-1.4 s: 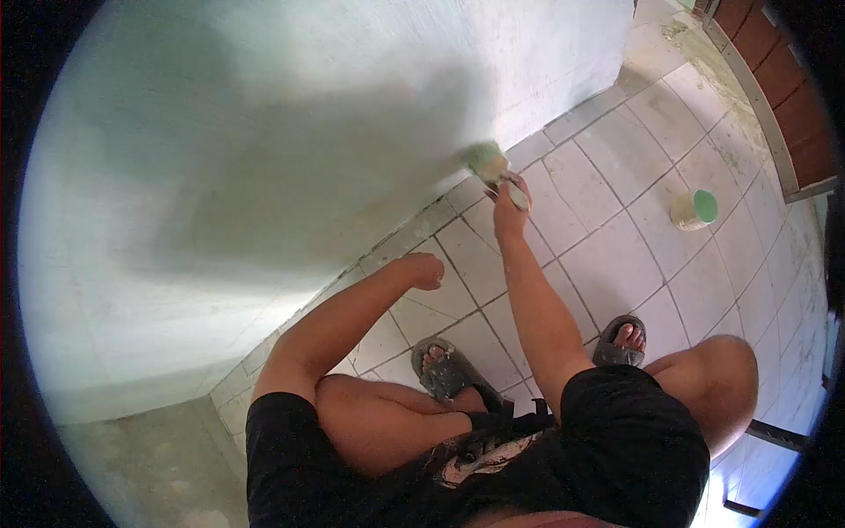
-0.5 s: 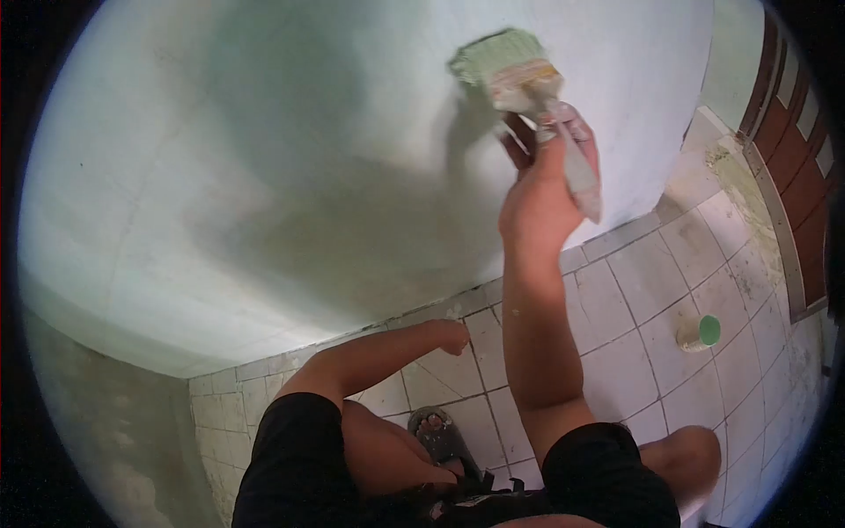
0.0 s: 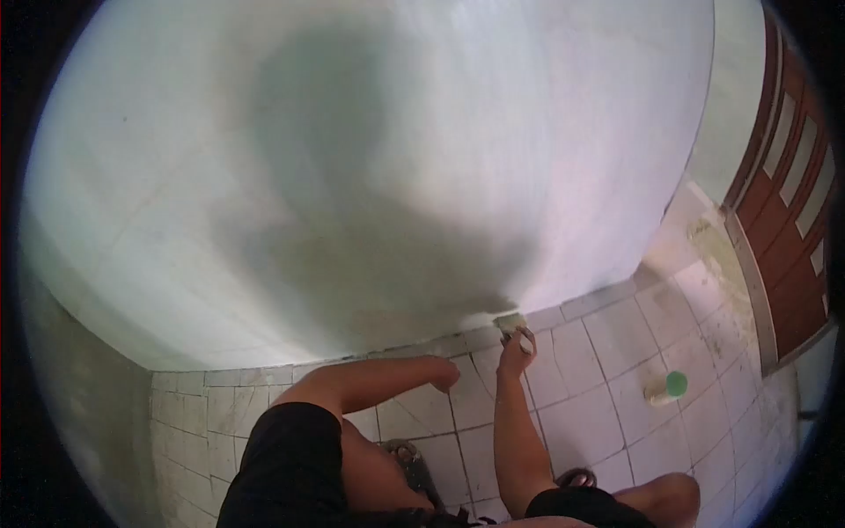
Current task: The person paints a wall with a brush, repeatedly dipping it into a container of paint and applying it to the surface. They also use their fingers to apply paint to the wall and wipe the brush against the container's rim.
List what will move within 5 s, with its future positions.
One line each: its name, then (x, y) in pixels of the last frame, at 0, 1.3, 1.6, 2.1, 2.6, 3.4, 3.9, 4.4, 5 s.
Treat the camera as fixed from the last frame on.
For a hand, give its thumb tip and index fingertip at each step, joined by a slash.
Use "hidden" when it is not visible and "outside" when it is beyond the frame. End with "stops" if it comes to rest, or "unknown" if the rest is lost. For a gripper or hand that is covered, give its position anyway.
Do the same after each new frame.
paintbrush with green-coated bristles: (516, 331) (535, 346) (564, 304) (595, 354) (604, 327) (667, 301) (654, 307) (593, 67) (511, 276)
left hand: (444, 390)/(441, 383) (449, 378)/(444, 372) (499, 366)/(498, 357) unknown
right hand: (518, 328)/(519, 326) (538, 340)/(539, 338) (560, 304)/(565, 304) (593, 354)/(594, 352) (607, 329)/(601, 325) (669, 305)/(669, 306) (653, 314)/(654, 310) (600, 95)/(600, 78) (518, 279)/(515, 281)

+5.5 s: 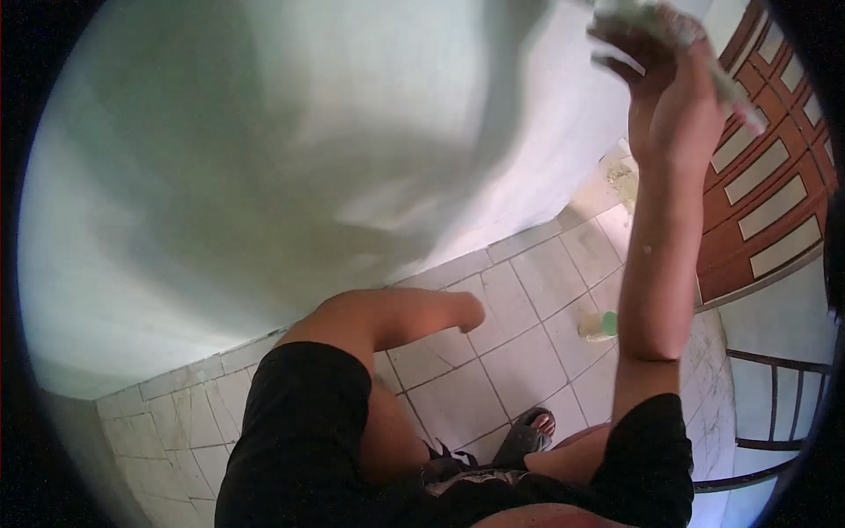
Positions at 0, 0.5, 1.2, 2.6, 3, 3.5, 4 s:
paintbrush with green-coated bristles: (640, 20) (701, 205) (669, 274) (629, 308) (628, 308) (623, 310) (632, 310)
left hand: (457, 328)/(460, 324) (442, 337)/(440, 329) (545, 340)/(544, 330) (599, 338)/(595, 304) stops
right hand: (675, 22)/(642, 11) (706, 204)/(702, 201) (675, 273)/(673, 267) (635, 313)/(629, 304) (633, 314)/(628, 306) (627, 314)/(623, 306) (636, 315)/(634, 308)

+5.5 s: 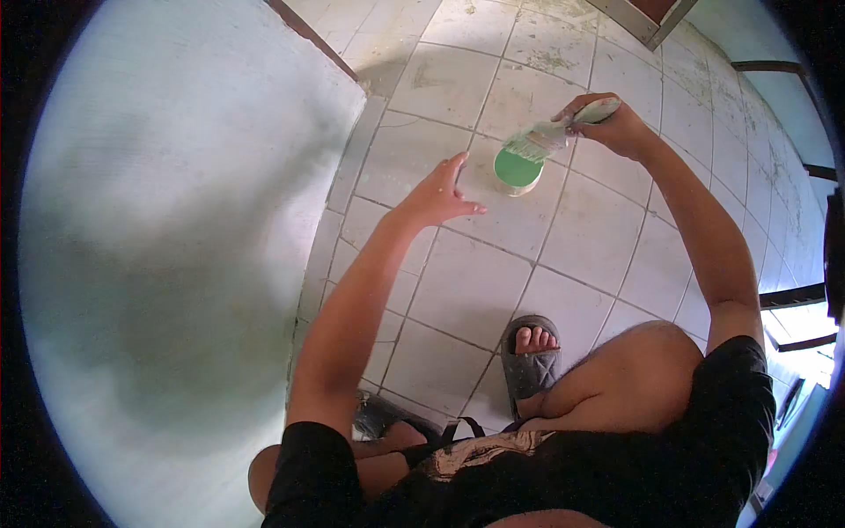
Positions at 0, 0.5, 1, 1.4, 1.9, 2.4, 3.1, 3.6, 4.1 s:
paintbrush with green-coated bristles: (557, 132) (566, 139) (567, 138) (387, 111) hidden hidden hidden (136, 300) hidden
left hand: (485, 209)/(462, 153) (367, 350)/(367, 312) (357, 349)/(348, 320) (289, 341)/(279, 310) (192, 425)/(187, 389) (176, 416)/(175, 382) (194, 431)/(191, 394) (203, 436)/(198, 397) (210, 439)/(203, 399)
right hand: (575, 135)/(567, 126) (584, 129)/(579, 124) (595, 130)/(585, 124) (426, 88)/(409, 98) unknown

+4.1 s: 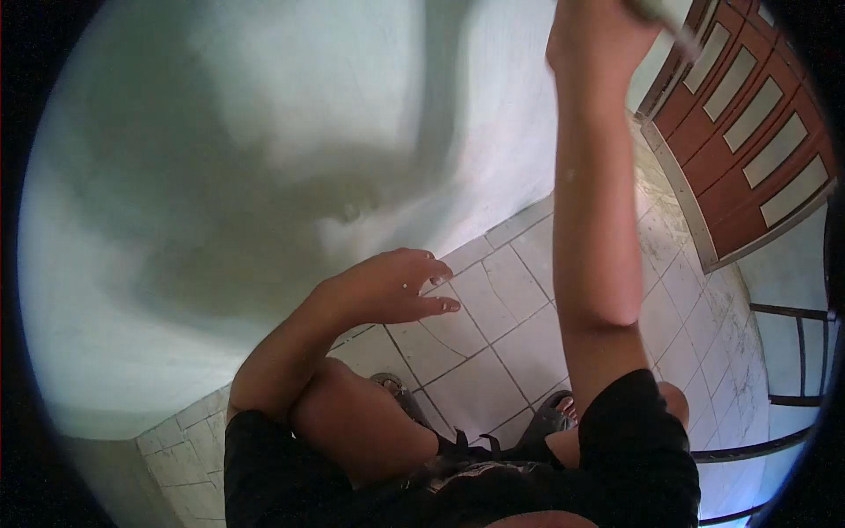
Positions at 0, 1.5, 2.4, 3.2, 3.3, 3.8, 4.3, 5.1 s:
paintbrush with green-coated bristles: (647, 11) (477, 232) (471, 237) (524, 169) (569, 76) (504, 163) (504, 105) (504, 192)
left hand: (457, 309)/(444, 276) (440, 327)/(426, 305) (443, 327)/(428, 309) (439, 337)/(430, 317) (440, 334)/(430, 317) (441, 337)/(431, 318) (446, 333)/(435, 314) (446, 351)/(437, 334)
right hand: outside (474, 233)/(479, 231) (469, 238)/(470, 236) (538, 185)/(546, 176) (591, 99)/(595, 99) (508, 169)/(514, 172) (511, 121)/(513, 110) (505, 201)/(512, 198)

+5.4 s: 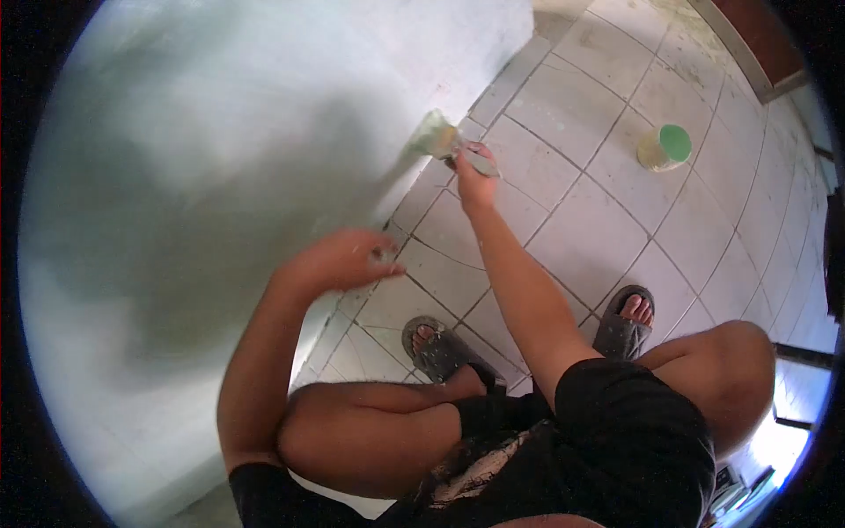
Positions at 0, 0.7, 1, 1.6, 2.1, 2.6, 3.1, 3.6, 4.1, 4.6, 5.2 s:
paintbrush with green-coated bristles: (453, 145) (464, 160) (451, 156) (448, 154) (440, 154) (444, 158) (436, 137) (458, 162) (428, 123) (443, 160) (460, 166)
left hand: (402, 273)/(392, 252) (408, 259)/(401, 246) (414, 265)/(406, 255) (411, 265)/(401, 257) (417, 257)/(405, 252) (412, 262)/(402, 256) (412, 262)/(403, 255) (409, 259)/(401, 254) (414, 261)/(401, 252) stops
right hand: (457, 152)/(463, 146) (464, 165)/(470, 156) (452, 160)/(455, 157) (449, 154)/(453, 149) (449, 156)/(454, 151) (444, 159)/(446, 154) (439, 137)/(443, 131) (460, 165)/(461, 162) (445, 135)/(450, 126) (448, 160)/(447, 156) (456, 166)/(458, 159)

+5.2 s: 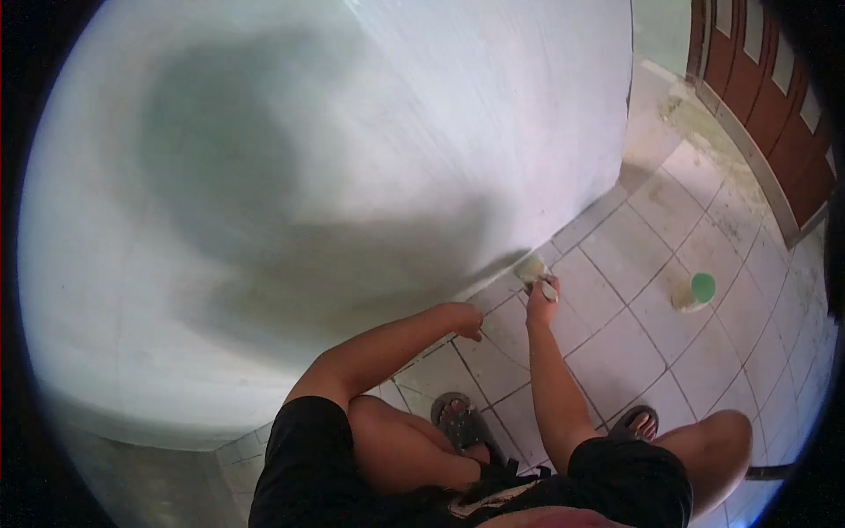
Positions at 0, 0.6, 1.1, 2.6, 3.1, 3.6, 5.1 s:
paintbrush with green-coated bristles: (539, 277) (505, 99) (518, 205) (522, 19) (548, 277) (537, 265) (526, 254)
left hand: (478, 343)/(468, 333) (484, 341)/(476, 326) (488, 338)/(486, 325) (494, 335)/(494, 322) (465, 349)/(456, 339) (469, 353)/(462, 341) (477, 347)/(470, 336)
right hand: (536, 276)/(538, 271) (521, 129)/(529, 123) (526, 195)/(529, 195) (474, 7)/outside (551, 281)/(556, 279) (543, 270)/(548, 267) (534, 264)/(540, 262)

